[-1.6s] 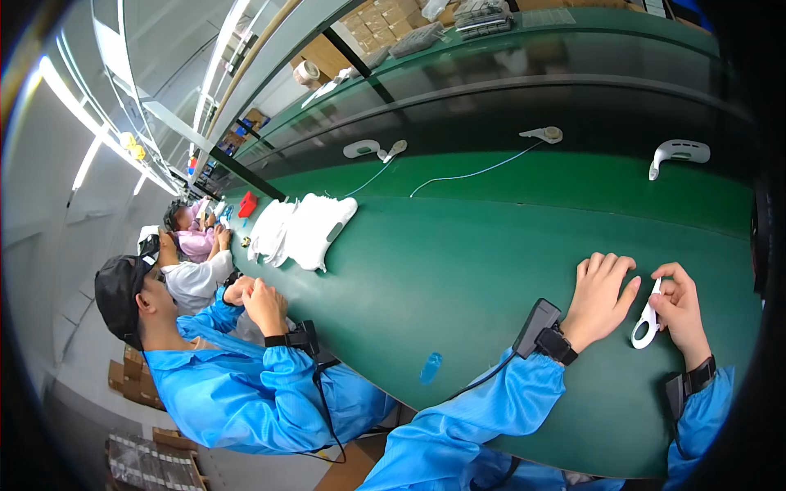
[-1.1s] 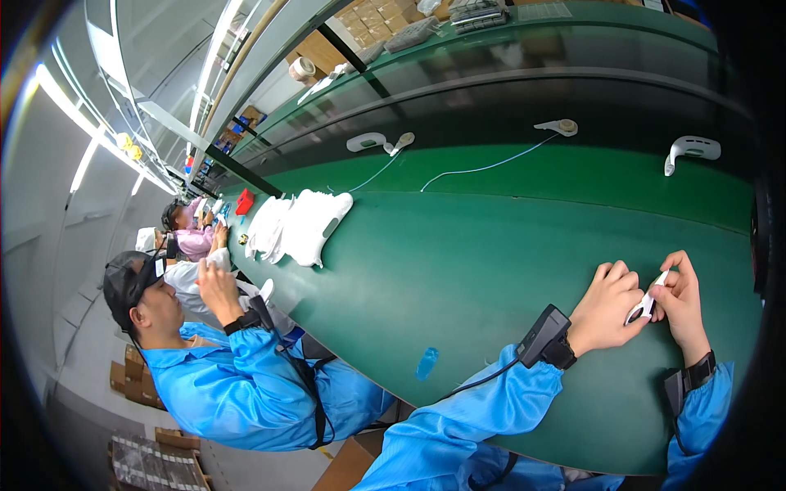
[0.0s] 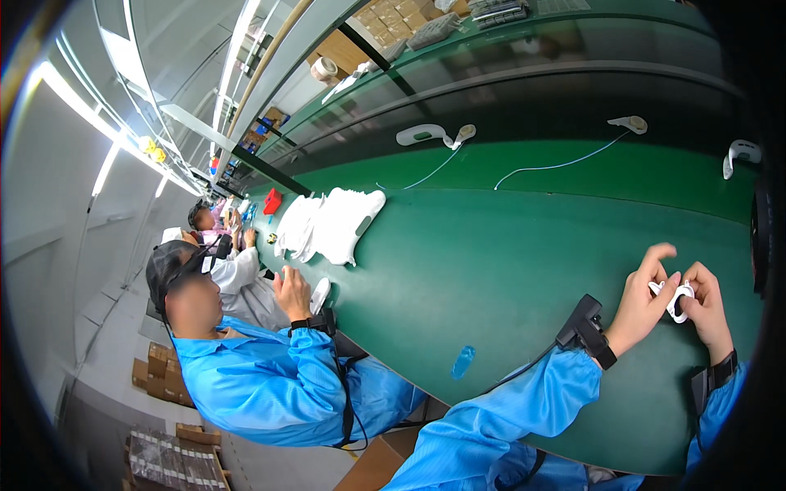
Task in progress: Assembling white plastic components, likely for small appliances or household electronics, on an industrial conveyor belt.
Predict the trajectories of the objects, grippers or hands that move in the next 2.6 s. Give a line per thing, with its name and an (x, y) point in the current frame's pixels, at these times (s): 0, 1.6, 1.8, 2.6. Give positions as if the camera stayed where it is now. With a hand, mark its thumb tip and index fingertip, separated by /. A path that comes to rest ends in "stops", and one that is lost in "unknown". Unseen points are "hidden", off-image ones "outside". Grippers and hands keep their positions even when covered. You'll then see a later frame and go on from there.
white plastic ring bracket: (675, 298) (618, 300) stops
right hand: (681, 299)/(687, 289) (631, 302)/(630, 291) stops

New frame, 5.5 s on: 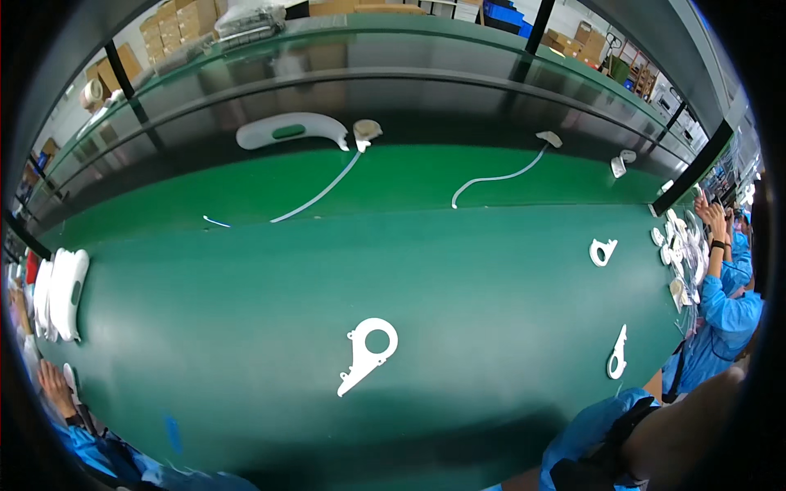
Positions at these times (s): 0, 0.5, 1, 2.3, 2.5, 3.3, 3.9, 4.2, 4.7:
white plastic ring bracket: (366, 351) (366, 351) (366, 351) (422, 332) (416, 331) (410, 311) (357, 339) (352, 341) (350, 344)
curved white plastic shell: (292, 128) (292, 128) (292, 128) (283, 309) (286, 306) (331, 334) (316, 338) stops

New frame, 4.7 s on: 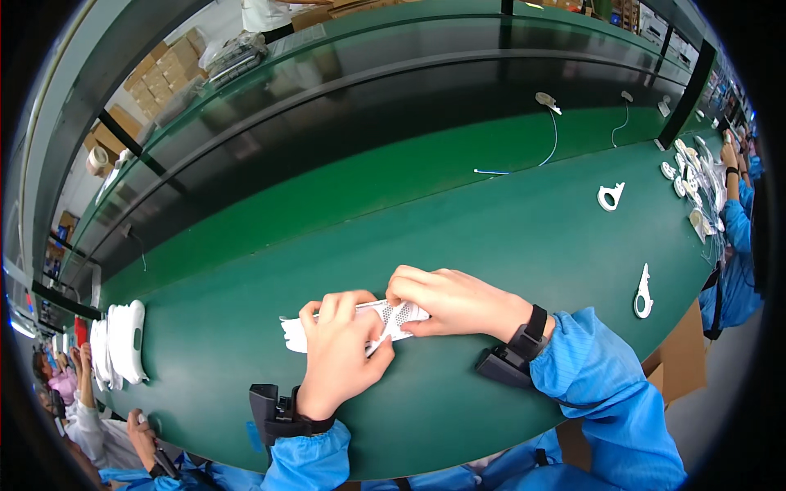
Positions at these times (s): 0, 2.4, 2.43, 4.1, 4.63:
curved white plastic shell: (362, 322) (439, 146) (438, 146) (545, 120) (545, 120)
left hand: (384, 340)/(374, 334) (361, 303)/(357, 298) (360, 302)/(356, 297) (327, 308)/(325, 304) (372, 300)/(366, 299)
right hand: (409, 328)/(398, 301) (485, 160)/(478, 135) (484, 160)/(477, 133) (640, 203)/(604, 184) (593, 227)/(594, 223)

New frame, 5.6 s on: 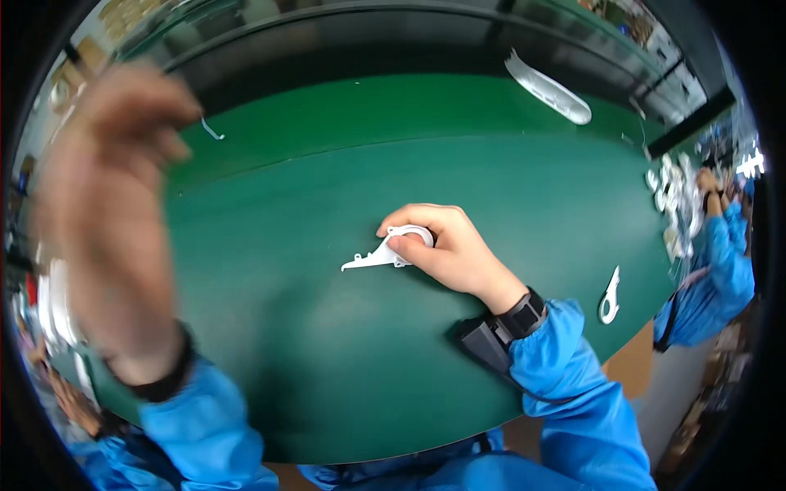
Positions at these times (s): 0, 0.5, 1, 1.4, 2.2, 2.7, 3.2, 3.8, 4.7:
white plastic ring bracket: (393, 249) (398, 240) (396, 235) (399, 248) (398, 250) (392, 252) (359, 250) (336, 254) (349, 251)
right hand: (395, 240)/(383, 232) (393, 236)/(385, 227) (398, 231)/(387, 222) (403, 245)/(389, 237) (402, 244)/(390, 236) (399, 248)/(389, 236) (378, 247)/(370, 234) (378, 246)/(373, 239) (370, 246)/(358, 238)

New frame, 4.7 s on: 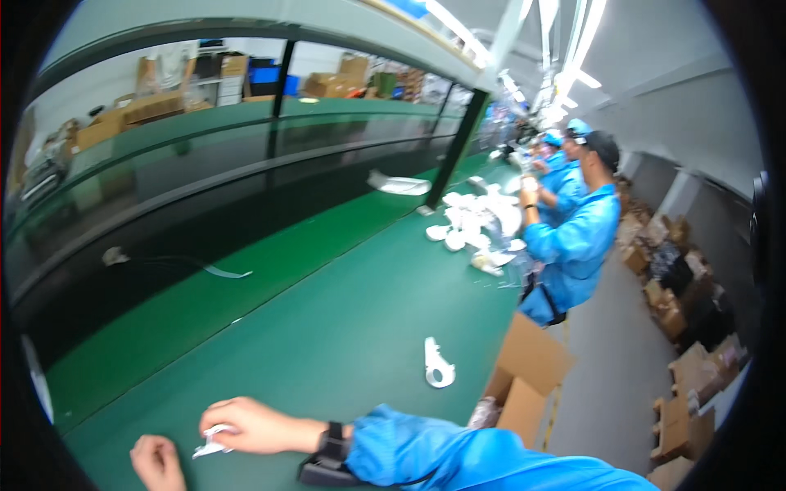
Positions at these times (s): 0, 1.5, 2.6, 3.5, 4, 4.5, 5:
white plastic ring bracket: (214, 442) (227, 439) (231, 433) (218, 408) (208, 457) (199, 468) (201, 471)
curved white plastic shell: hidden hidden hidden (170, 467) outside (173, 479) (164, 487)
left hand: (165, 442)/(166, 442) (178, 441)/(179, 444) (116, 409)/(108, 402) (152, 489)/(151, 483) outside/(169, 489) (195, 481)/(187, 481) (203, 485)/(193, 488)
right hand: (218, 436)/(208, 433) (231, 438)/(222, 432) (230, 429)/(223, 425) (221, 410)/(213, 408) (207, 466)/(202, 460) (211, 468)/(195, 452) (214, 469)/(193, 458)

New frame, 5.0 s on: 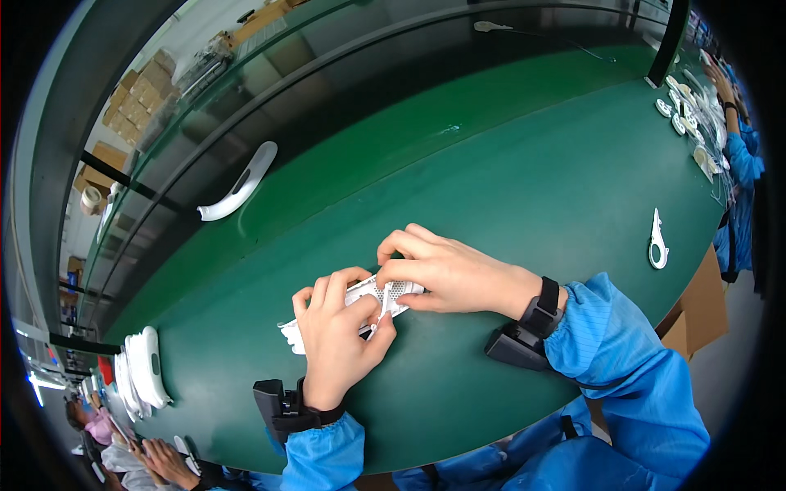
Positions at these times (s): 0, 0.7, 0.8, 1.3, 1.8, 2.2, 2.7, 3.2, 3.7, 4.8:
white plastic ring bracket: (657, 242) (657, 242) (657, 242) (657, 242) (657, 242) (657, 242) (657, 242) (657, 242) (649, 250) (432, 281)
curved white plastic shell: (354, 309) (355, 307) (354, 305) (365, 297) (361, 310) (366, 307) (469, 95) (499, 65) (515, 53) (515, 53)
curved white plastic shell: (242, 185) (242, 185) (242, 185) (242, 185) (242, 185) (344, 114) (341, 100) (417, 274) (412, 299) (410, 283)
left hand: (379, 319)/(366, 320) (376, 301)/(359, 287) (374, 299)/(357, 285) (377, 294)/(359, 285) (317, 295)/(304, 270) (319, 183)/(311, 158) (338, 129)/(319, 123) (364, 283)/(346, 286) (386, 290)/(403, 268) (397, 303)/(388, 302)
right hand: (403, 299)/(386, 283) (385, 285)/(391, 271) (385, 284)/(391, 270) (385, 283)/(391, 274) (387, 300)/(390, 279) (391, 297)/(394, 279) (507, 103)/(501, 92) (521, 97)/(515, 71) (634, 233)/(643, 220) (444, 280)/(427, 270)

